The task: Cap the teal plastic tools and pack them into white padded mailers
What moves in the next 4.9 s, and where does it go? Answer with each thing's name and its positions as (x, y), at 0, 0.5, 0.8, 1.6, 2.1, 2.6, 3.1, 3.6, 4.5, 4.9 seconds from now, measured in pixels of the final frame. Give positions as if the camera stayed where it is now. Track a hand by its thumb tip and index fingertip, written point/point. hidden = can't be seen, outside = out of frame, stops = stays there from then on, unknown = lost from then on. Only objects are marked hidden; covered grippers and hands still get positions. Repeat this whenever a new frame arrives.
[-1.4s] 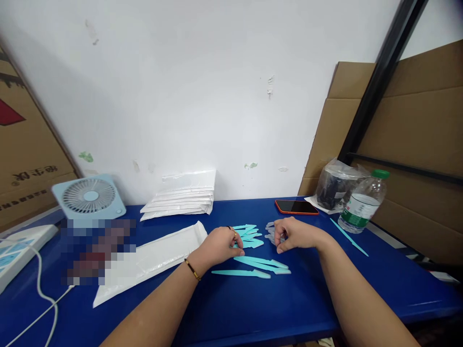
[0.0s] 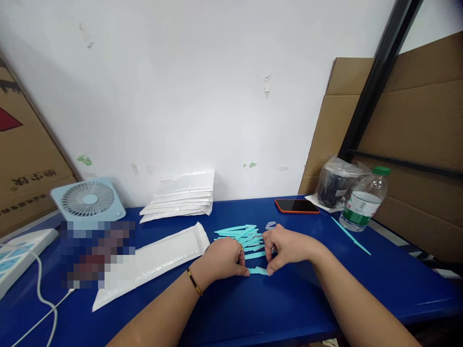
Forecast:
bunch of teal plastic tools: (246, 241) (249, 243) (247, 246) (258, 264) (251, 265) stops
teal plastic tool: (250, 271) (253, 269) (257, 269) (259, 281) (255, 280) stops
left hand: (251, 278)/(243, 270) (261, 262)/(252, 229) (264, 275)/(256, 238) (262, 268)/(256, 239) (228, 231)/(228, 231) (229, 231)/(229, 231) (238, 234)/(236, 233) (237, 240)/(239, 241) (232, 228)/(234, 229) (231, 231)/(233, 232)
right hand: (269, 275)/(272, 265) (279, 227)/(279, 230) (274, 223)/(269, 223) (272, 222)/(271, 225) (263, 220)/(262, 220) (257, 229)/(254, 226) (271, 222)/(269, 221) (271, 229)/(272, 228) (253, 226)/(253, 227) (260, 225)/(261, 225)

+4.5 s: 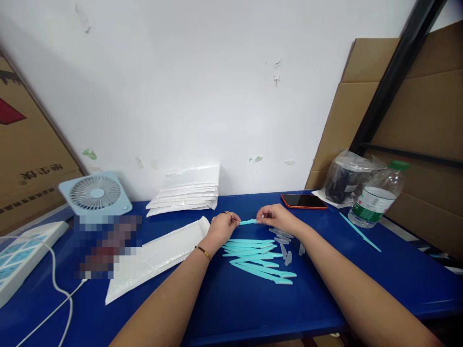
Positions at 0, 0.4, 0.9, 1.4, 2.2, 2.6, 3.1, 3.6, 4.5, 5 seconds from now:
left hand: (238, 222)/(240, 224) (236, 225)/(239, 227) (245, 241)/(243, 243) (236, 222)/(238, 226) (236, 214)/(235, 224) (234, 212)/(239, 221) (237, 214)/(241, 227) (238, 224)/(239, 221) stops
right hand: (259, 221)/(259, 222) (266, 220)/(267, 219) (281, 228)/(281, 227) (272, 219)/(274, 221) (257, 232)/(253, 234) (260, 232)/(256, 232) (266, 202)/(267, 203) (272, 213)/(273, 214) (271, 210)/(268, 211) (264, 214)/(260, 214)

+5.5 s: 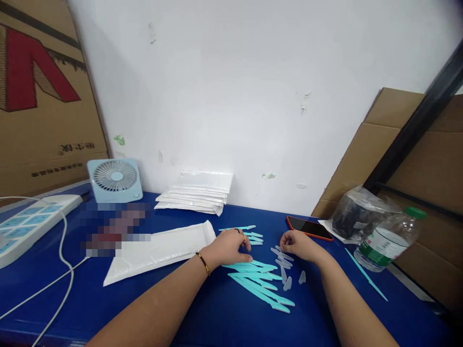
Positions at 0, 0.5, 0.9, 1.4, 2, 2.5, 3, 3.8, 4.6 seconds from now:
left hand: (253, 260)/(249, 250) (243, 233)/(242, 239) (243, 230)/(240, 235) (247, 242)/(245, 237) (243, 239)/(240, 241) (246, 240)/(243, 241) (254, 275)/(251, 267) (247, 255)/(246, 254) (256, 273)/(254, 269)
right hand: (284, 249)/(283, 250) (282, 232)/(281, 235) (278, 232)/(274, 236) (274, 234)/(269, 234) (283, 246)/(284, 246) (273, 247)/(273, 247) (278, 259)/(276, 257) (273, 256)/(271, 256) (285, 266)/(285, 261)

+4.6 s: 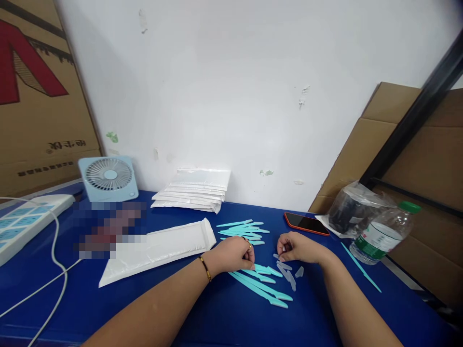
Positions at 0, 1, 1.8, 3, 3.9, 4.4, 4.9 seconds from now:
teal plastic tool: hidden (262, 286) (262, 286) (262, 286) (262, 286) (264, 277) (259, 252)
clear plastic cap: hidden (291, 280) (291, 280) (291, 280) (291, 280) (284, 275) (277, 255)
left hand: (254, 270)/(251, 266) (248, 245)/(246, 236) (239, 241)/(240, 245) (239, 247)/(240, 249) (245, 238)/(243, 243) (254, 274)/(253, 270) (243, 247)/(242, 252)
right hand: (283, 262)/(282, 257) (276, 246)/(275, 243) (271, 244)/(269, 246) (276, 251)/(276, 251) (266, 243)/(265, 243) (288, 281)/(284, 272) (282, 258)/(282, 257)

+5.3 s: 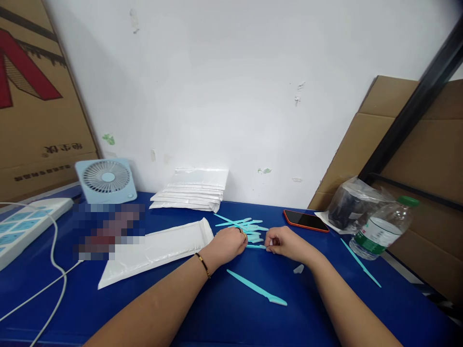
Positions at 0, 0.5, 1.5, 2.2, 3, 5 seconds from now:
white padded mailer: (156, 251) (156, 251) (156, 251) (156, 251) (156, 251) (242, 261)
bunch of teal plastic tools: (246, 229) (246, 229) (247, 232) (272, 265) outside hidden
teal plastic tool: (257, 288) (257, 275) hidden hidden hidden hidden
left hand: (244, 241)/(242, 246) (250, 277)/(250, 273) (245, 244)/(237, 222) (257, 259)/(255, 249) (269, 271)/(269, 266) (233, 276)/(247, 237)
right hand: (269, 248)/(268, 249) (300, 274)/(295, 266) (254, 250)/(251, 215) (276, 266)/(266, 256) (284, 308)/(278, 276) unknown

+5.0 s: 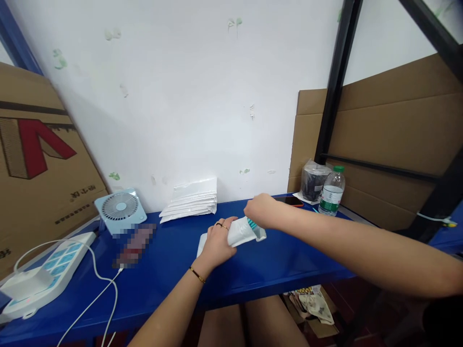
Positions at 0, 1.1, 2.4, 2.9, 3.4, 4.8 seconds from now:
white padded mailer: (235, 234) (243, 208) (246, 193) (248, 201) stops
white padded mailer: (192, 188) (192, 188) (192, 188) (192, 188) (188, 180) (221, 208)
left hand: (232, 246)/(237, 219) (242, 207)/(241, 200) (218, 267)/(219, 257) unknown

